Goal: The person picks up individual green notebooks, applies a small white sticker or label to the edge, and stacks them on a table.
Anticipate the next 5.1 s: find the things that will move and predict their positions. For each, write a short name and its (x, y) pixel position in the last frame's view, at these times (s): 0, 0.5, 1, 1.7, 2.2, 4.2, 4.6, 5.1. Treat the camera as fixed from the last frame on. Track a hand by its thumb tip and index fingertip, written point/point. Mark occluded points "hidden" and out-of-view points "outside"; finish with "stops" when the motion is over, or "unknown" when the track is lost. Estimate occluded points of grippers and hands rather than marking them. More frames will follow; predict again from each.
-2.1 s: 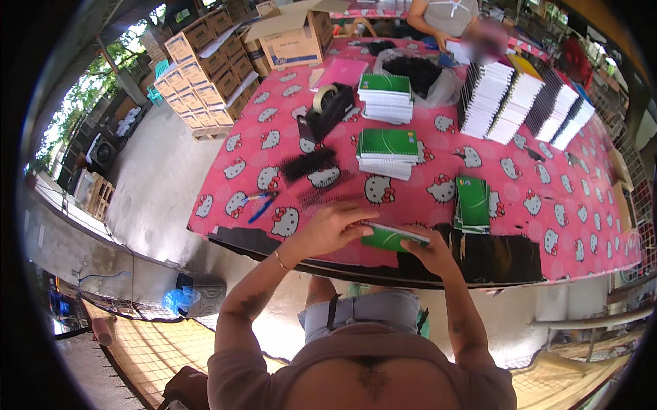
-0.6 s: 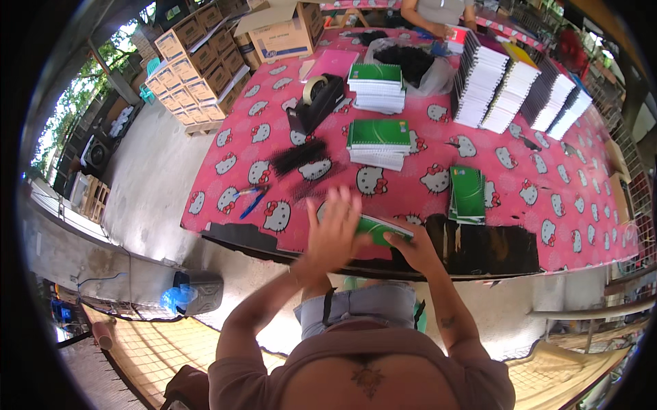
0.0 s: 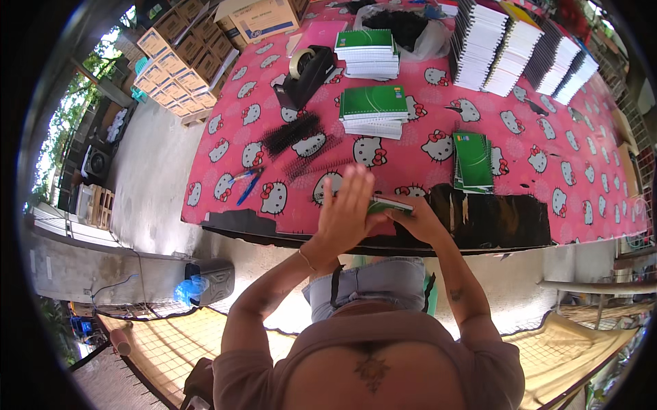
green notebook: (384, 206) (388, 213) (395, 217) (399, 214) (421, 179) (474, 155) stops
green notebook: (374, 100) (374, 100) (374, 100) (374, 100) (374, 100) (383, 195) stops
black spiral binding coil: (344, 195) (356, 206) (367, 211) (379, 208) (424, 177) (457, 154) stops
left hand: (382, 226)/(365, 185) (390, 229)/(374, 187) (402, 241)/(395, 198) (392, 218)/(393, 209) (395, 157)/(400, 142) (339, 191)/(339, 180) (348, 196)/(349, 185) (361, 196)/(353, 164)
right hand: (387, 215)/(380, 197) (383, 224)/(373, 203) (384, 224)/(380, 213) (408, 218)/(407, 211) (442, 195)/(438, 178) (396, 202)/(392, 189) stops

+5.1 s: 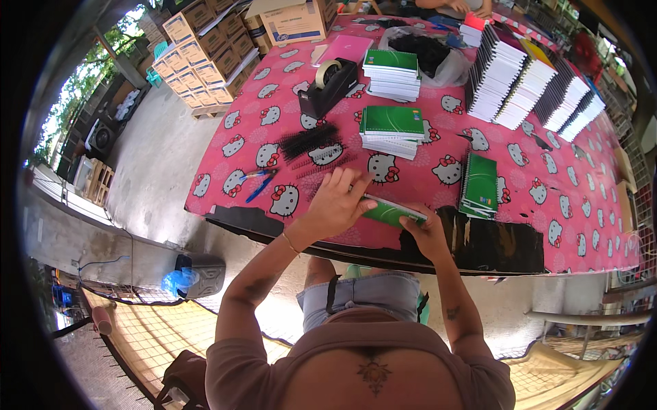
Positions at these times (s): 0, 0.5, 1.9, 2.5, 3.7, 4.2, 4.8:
green notebook: (391, 213) (390, 220) (404, 219) (406, 223) (487, 179) (483, 184) (483, 184)
green notebook: (393, 121) (393, 121) (393, 121) (393, 121) (393, 119) (402, 153) (400, 209)
black spiral binding coil: (337, 189) (350, 197) (374, 201) (382, 213) (506, 185) hidden hidden
left hand: (374, 207)/(369, 176) (377, 243)/(370, 203) (401, 248)/(404, 209) (407, 228)/(409, 211) (390, 135)/(396, 122) (385, 164)/(392, 153) (341, 175)/(341, 162)
right hand: (401, 219)/(399, 208) (400, 222)/(398, 210) (396, 226)/(393, 213) (394, 232)/(392, 216) (491, 187)/(504, 170) (436, 203)/(458, 174) (408, 219)/(407, 204)

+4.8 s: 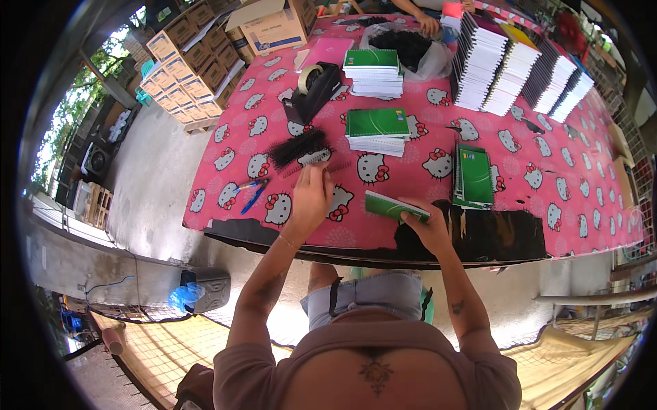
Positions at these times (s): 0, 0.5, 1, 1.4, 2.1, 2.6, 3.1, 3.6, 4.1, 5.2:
green notebook: (394, 207) (394, 209) (393, 214) (390, 215) (396, 224) (391, 218) (393, 224) (390, 223) (389, 219) (403, 217)
black spiral binding coil: (320, 172) (339, 206) (342, 200) (341, 188) (363, 206) (369, 208) (371, 217) (374, 215) (380, 212) (394, 211)
left hand: (332, 178)/(330, 166) (354, 202)/(355, 192) (364, 211)/(366, 198) (379, 222)/(370, 186) (390, 231)/(377, 185) (398, 254)/(394, 214) (403, 249)/(396, 207) (386, 232)/(382, 210) (391, 248)/(385, 204) (392, 217)/(399, 205)
right hand: (403, 216)/(401, 202) (404, 217)/(399, 204) (403, 222)/(399, 209) (398, 222)/(396, 207) (396, 224)/(393, 209) (395, 223)/(391, 206) (388, 229)/(383, 214) (384, 228)/(379, 216) (386, 223)/(381, 208) (415, 223)/(413, 202)

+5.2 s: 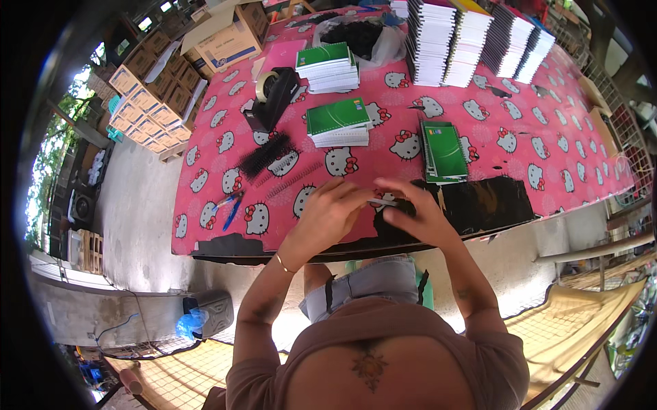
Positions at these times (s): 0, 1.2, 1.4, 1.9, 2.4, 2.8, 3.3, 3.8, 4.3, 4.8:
green notebook: (378, 203) (443, 146) stops
green notebook: (338, 117) (367, 196) (365, 196) (365, 200) (358, 209) (354, 212) (352, 218) (356, 208) (336, 213) (355, 212)
black spiral binding coil: (368, 199) (427, 147) stops
black spiral binding coil: (294, 179) (294, 171) (311, 200) (311, 200) (288, 201) (296, 202) (297, 206) (307, 207) (319, 208) (314, 207)
left hand: (366, 205)/(370, 192) (313, 174)/(308, 162) (323, 197)/(322, 188) (327, 197)/(325, 189) (346, 215)/(324, 182) (332, 204)/(325, 195) (331, 213)/(319, 188) (323, 214)/(319, 206) (324, 215)/(322, 203) (335, 215)/(332, 199)
right hand: (389, 207)/(383, 186) (377, 203)/(369, 188) (378, 203)/(369, 190) (377, 205)/(369, 194) (367, 210)/(360, 196) (366, 213)/(358, 200) (362, 218)/(356, 203) (366, 216)/(356, 197) (335, 214)/(333, 204) (366, 222)/(356, 202)

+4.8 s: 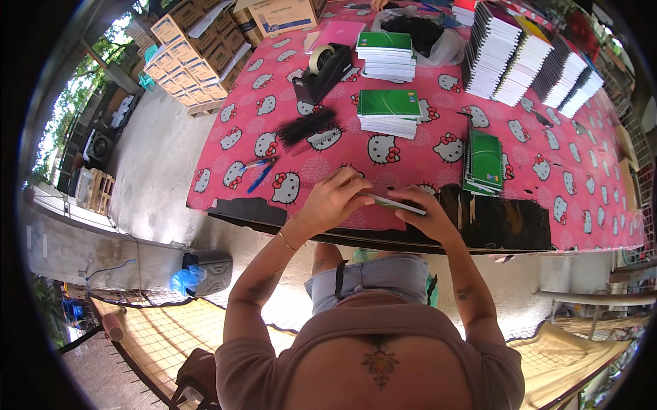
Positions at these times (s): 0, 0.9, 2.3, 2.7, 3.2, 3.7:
green notebook: (390, 203) (390, 203) (408, 210) (407, 212) (459, 166) (488, 159)
green notebook: (389, 104) (389, 104) (389, 104) (389, 104) (389, 104) (406, 177)
black spiral binding coil: (349, 189) (367, 189) (381, 198) (386, 197) (477, 174) (474, 156)
left hand: (369, 201)/(369, 185) (386, 234)/(375, 193) (403, 208)/(406, 196) (403, 208)/(404, 197) (418, 141)/(425, 125) (381, 174)/(394, 159)
right hand: (397, 214)/(391, 193) (394, 215)/(388, 196) (415, 210)/(412, 197) (419, 207)/(419, 201) (473, 179)/(484, 155) (425, 189)/(437, 157)

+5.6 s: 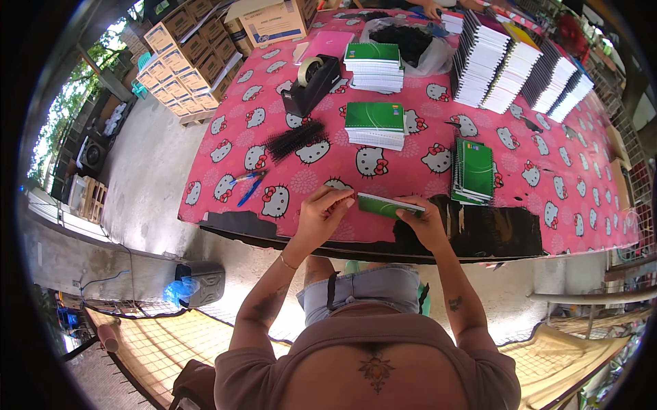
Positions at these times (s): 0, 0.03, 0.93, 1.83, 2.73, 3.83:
black spiral binding coil: (337, 200) (337, 199) (329, 178) (352, 186) (367, 191) (377, 198)
left hand: (349, 202)/(352, 191) (349, 203)/(353, 191) (378, 222)/(366, 185) (370, 200)/(376, 181) (386, 234)/(379, 191) (406, 215)/(405, 188)

